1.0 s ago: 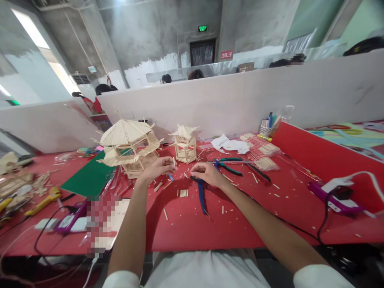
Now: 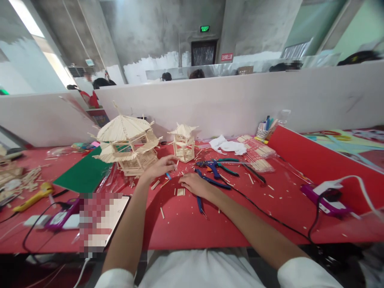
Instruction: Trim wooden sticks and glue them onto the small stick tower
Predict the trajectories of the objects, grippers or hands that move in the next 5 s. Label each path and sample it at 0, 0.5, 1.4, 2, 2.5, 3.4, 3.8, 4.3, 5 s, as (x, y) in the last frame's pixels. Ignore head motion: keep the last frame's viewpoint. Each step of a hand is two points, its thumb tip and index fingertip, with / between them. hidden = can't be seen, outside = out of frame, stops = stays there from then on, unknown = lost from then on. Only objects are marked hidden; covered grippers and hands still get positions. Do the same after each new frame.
blue-handled cutting pliers: (199, 200) (199, 200) (199, 200) (203, 188) (200, 165) (193, 165) (192, 165) stops
thin wooden stick: (177, 164) (176, 166) (177, 167) (176, 161) (175, 156) (180, 155) stops
left hand: (178, 168)/(180, 162) (177, 168)/(179, 163) (178, 168)/(175, 165) (177, 164)/(176, 164) (178, 155)/(179, 158) (180, 156)/(182, 158) stops
right hand: (183, 184)/(179, 185) (184, 183)/(181, 185) (187, 180)/(183, 180) (196, 189)/(204, 180) (195, 163)/(192, 164) (191, 165)/(189, 167) (191, 165)/(188, 165) (191, 165)/(188, 165) (191, 166)/(191, 169)

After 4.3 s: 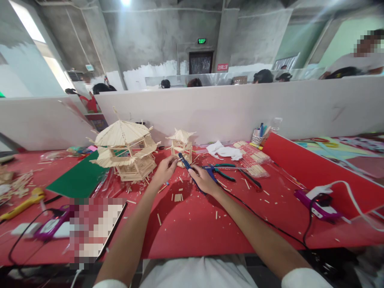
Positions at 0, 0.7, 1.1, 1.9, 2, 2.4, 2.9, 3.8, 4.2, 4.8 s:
right hand: (189, 170)/(186, 170) (189, 171)/(189, 174) (189, 171)/(190, 174) (189, 171)/(188, 175) (189, 171)/(188, 176) (189, 171)/(189, 178) (189, 172)/(187, 174) (191, 171)/(188, 174) (191, 169)/(190, 171) (189, 171)/(187, 174)

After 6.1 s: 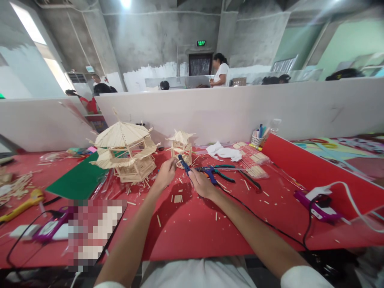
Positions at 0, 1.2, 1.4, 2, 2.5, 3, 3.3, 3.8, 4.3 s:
blue-handled cutting pliers: (188, 169) (187, 172) (188, 172) (188, 171) (188, 172) (188, 171) (188, 169) (197, 181) (198, 203)
right hand: (189, 172)/(187, 177) (189, 173)/(188, 180) (189, 173)/(188, 179) (189, 173)/(188, 179) (189, 174)/(188, 179) (189, 174)/(189, 179) (190, 171)/(187, 176) (193, 179)/(199, 178) (194, 194)/(200, 185)

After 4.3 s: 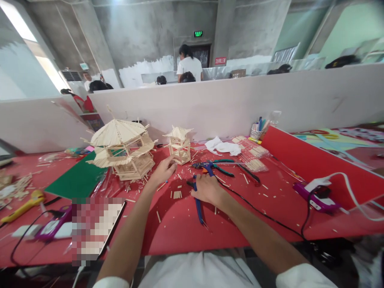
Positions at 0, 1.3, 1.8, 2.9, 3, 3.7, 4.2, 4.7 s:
thin wooden stick: (175, 162) (188, 175) (189, 170) (189, 165) stops
left hand: (178, 165)/(181, 162) (175, 187)/(180, 187) (185, 175)/(185, 174) (190, 170)/(188, 170) (190, 170)/(189, 170) (187, 172)/(189, 168) (187, 171)/(189, 165) (190, 170)/(188, 169)
right hand: (193, 190)/(199, 181) (189, 174)/(187, 175) (190, 172)/(189, 169) (188, 170)/(192, 164) (188, 169)/(192, 164) (190, 170)/(192, 165) (189, 169)/(191, 167) (189, 168)/(190, 168)

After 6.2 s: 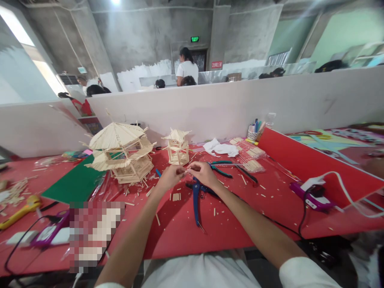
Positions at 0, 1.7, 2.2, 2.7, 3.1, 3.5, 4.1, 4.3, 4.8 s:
blue-handled cutting pliers: (196, 198) (196, 198) (196, 198) (196, 198) (196, 198) (194, 178) (188, 171) (186, 175) (185, 176)
thin wooden stick: (187, 170) (184, 175) (184, 176) (180, 171) (176, 169) (174, 168) (173, 169) (173, 171) (173, 172)
right hand: (188, 171)/(187, 171) (186, 176)/(184, 175) (186, 176)/(185, 175) (189, 180)/(193, 171) (189, 208)/(194, 180) (197, 183)/(195, 170) (189, 174)/(187, 172) (187, 177)/(185, 174) (187, 178)/(183, 177)

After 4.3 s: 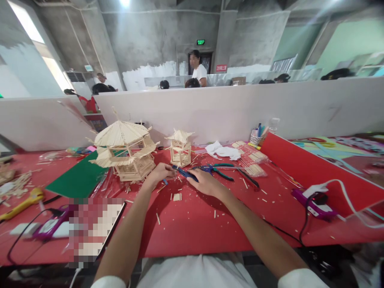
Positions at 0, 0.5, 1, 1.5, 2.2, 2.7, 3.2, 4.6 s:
blue-handled cutting pliers: (188, 175) (187, 176) (187, 175) (187, 175) (187, 175) (189, 176) (195, 189) (199, 197)
thin wooden stick: (175, 170) (175, 171) (176, 171) (176, 170) (176, 170) (176, 170) (176, 170) (186, 172)
left hand: (180, 175)/(176, 175) (179, 178)/(175, 176) (179, 177)/(175, 176) (179, 177)/(175, 175) (179, 176)/(175, 176) (178, 176)/(173, 176) (175, 175)/(174, 175) (190, 174)/(188, 174)
right hand: (189, 178)/(187, 174) (189, 179)/(185, 177) (189, 179)/(186, 178) (189, 178)/(187, 176) (189, 179)/(186, 177) (189, 179)/(188, 176) (192, 187)/(197, 178) (189, 172)/(188, 173)

